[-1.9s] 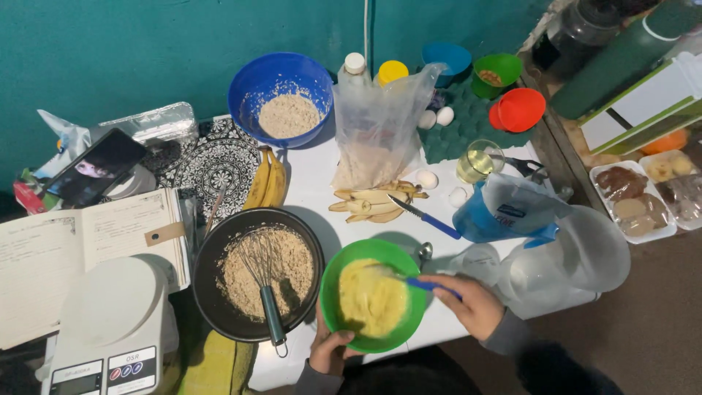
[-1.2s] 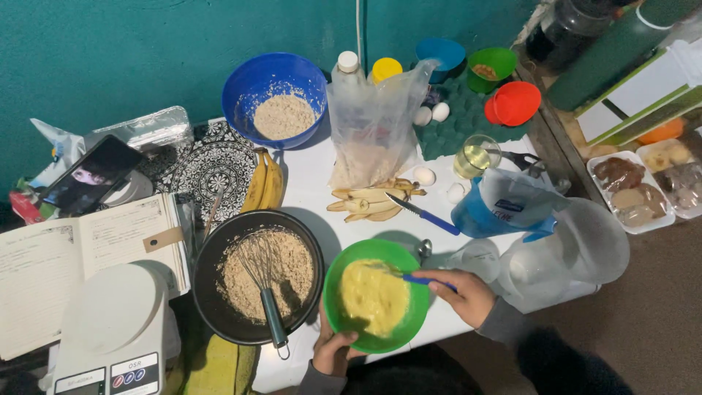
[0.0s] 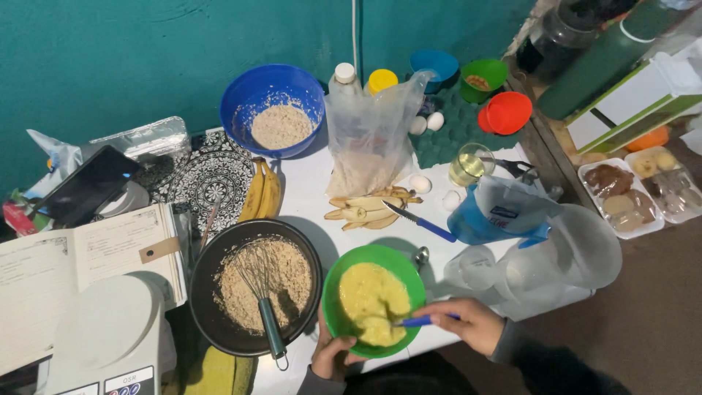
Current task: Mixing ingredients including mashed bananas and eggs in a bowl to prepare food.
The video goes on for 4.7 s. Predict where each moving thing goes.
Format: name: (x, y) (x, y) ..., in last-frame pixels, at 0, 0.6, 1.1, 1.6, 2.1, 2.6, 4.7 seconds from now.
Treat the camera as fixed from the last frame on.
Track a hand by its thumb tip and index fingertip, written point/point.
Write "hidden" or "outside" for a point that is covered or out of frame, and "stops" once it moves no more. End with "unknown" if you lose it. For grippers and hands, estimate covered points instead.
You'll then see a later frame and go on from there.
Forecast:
green mixing bowl: (374, 301) (374, 302) (371, 307) (369, 306) (374, 301) (377, 295) (390, 274)
blue-handled fork: (404, 323) (407, 319) (399, 321) (404, 298) (413, 284) (410, 312) hidden
right hand: (434, 308)/(419, 301) (430, 313)/(414, 304) (427, 313)/(411, 304) (429, 309)/(414, 300) (431, 309)/(417, 303) (434, 309)/(420, 300) (379, 131)/(363, 112)

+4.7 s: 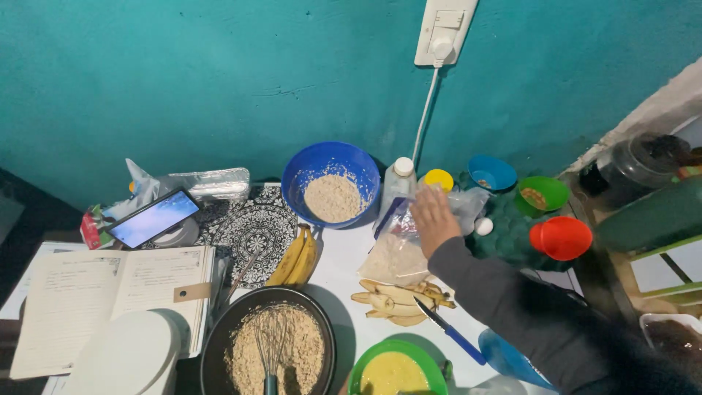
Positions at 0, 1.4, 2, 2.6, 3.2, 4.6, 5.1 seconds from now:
translucent plastic jug: (397, 191) (413, 152) (363, 386) outside outside outside outside
white jug cap: (404, 167) (432, 106) (408, 353) outside outside outside (410, 392)
right hand: (416, 227)/(404, 204) (425, 134)/(428, 148) outside outside outside outside outside/(408, 375)

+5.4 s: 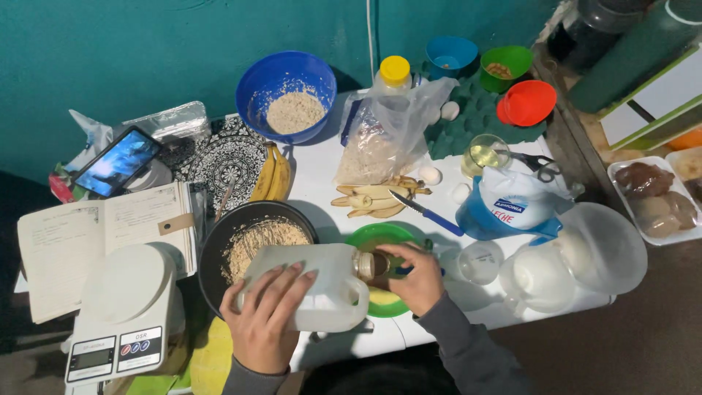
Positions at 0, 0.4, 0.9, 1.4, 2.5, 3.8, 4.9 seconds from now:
translucent plastic jug: (309, 287) (313, 283) (315, 281) (315, 281) (313, 280) (293, 306) (297, 314)
white jug cap: (381, 263) (380, 264) (379, 265) (380, 264) (378, 263) (365, 244) (372, 271)
left hand: (289, 305)/(309, 273) (291, 302)/(315, 270) (297, 297)/(319, 268) (296, 298)/(320, 268) (296, 300)/(313, 266) (309, 341)/(259, 295) (307, 353)/(264, 299)
right hand: (374, 280)/(378, 248) (373, 284)/(380, 248) (372, 285)/(381, 250) (372, 286)/(378, 251) (372, 285)/(382, 249) (388, 256)/(361, 243) (372, 279)/(374, 254)

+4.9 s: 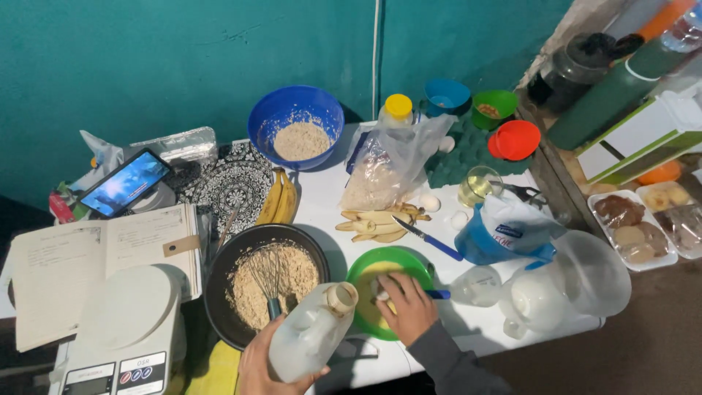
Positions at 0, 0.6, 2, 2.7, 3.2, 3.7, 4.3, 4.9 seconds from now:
blue-handled fork: (430, 294) (430, 294) (430, 294) (430, 294) (430, 294) (430, 294) (430, 294) (402, 298)
translucent plastic jug: (309, 334) (334, 327) (347, 300) (357, 121) (353, 67) (357, 85) (361, 108) (361, 108)
white jug cap: (381, 291) (380, 292) (395, 269) (369, 65) (360, 27) (359, 48) (360, 84) (360, 84)
left hand: (320, 375)/(277, 318) (339, 366)/(308, 309) (341, 321)/(335, 289) (358, 261)/(289, 228) (279, 297)/(288, 292) (276, 301)/(290, 296) (324, 316)/(293, 284) (360, 337)/(337, 305)
right hand: (380, 298)/(383, 273) (388, 310)/(375, 279) (398, 271)/(400, 274) (358, 136)/(369, 115) (357, 79)/(365, 63) (357, 91)/(362, 77) (361, 111)/(368, 100) (413, 305)/(402, 292)

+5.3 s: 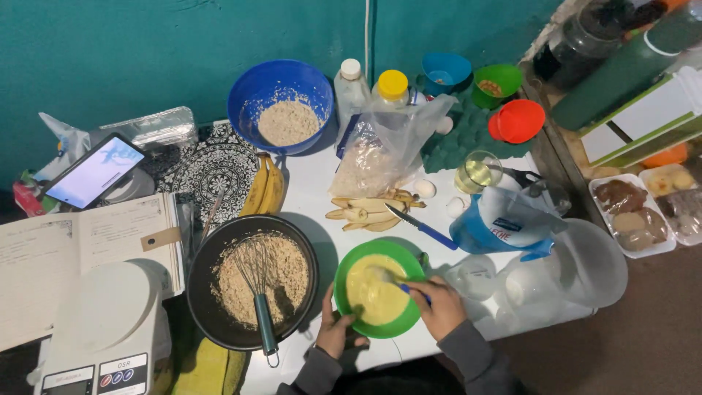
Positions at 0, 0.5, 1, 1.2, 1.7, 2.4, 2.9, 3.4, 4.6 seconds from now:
blue-handled fork: (403, 287) (410, 298) (408, 322) (411, 323) (418, 303) (418, 301) (401, 325) (409, 295) (406, 316)
left hand: (357, 313)/(335, 281) (358, 326)/(350, 307) (363, 325)/(371, 323) (366, 327)/(372, 324) (358, 318)/(347, 301) (360, 321)/(339, 304) (367, 329)/(349, 309) (356, 320)/(350, 309) (359, 321)/(352, 308)
right hand: (411, 301)/(407, 293) (415, 312)/(411, 303) (420, 316)/(416, 305) (422, 316)/(419, 307) (420, 320)/(418, 308) (421, 321)/(418, 310) (413, 318)/(411, 307) stops

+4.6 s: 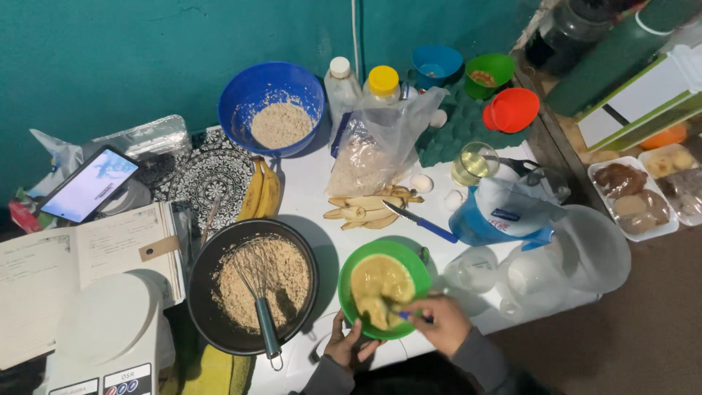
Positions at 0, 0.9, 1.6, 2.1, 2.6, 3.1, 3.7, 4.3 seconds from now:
blue-handled fork: (403, 314) (413, 298) (410, 295) (402, 322) (406, 296) (411, 292) (397, 292) (395, 311)
left hand: (357, 322)/(350, 309) (355, 321)/(349, 307) (358, 323)/(351, 308) (358, 324)/(350, 311) (356, 326)/(352, 313) (353, 328)/(347, 314) (356, 323)/(358, 309) (337, 298)/(333, 276)

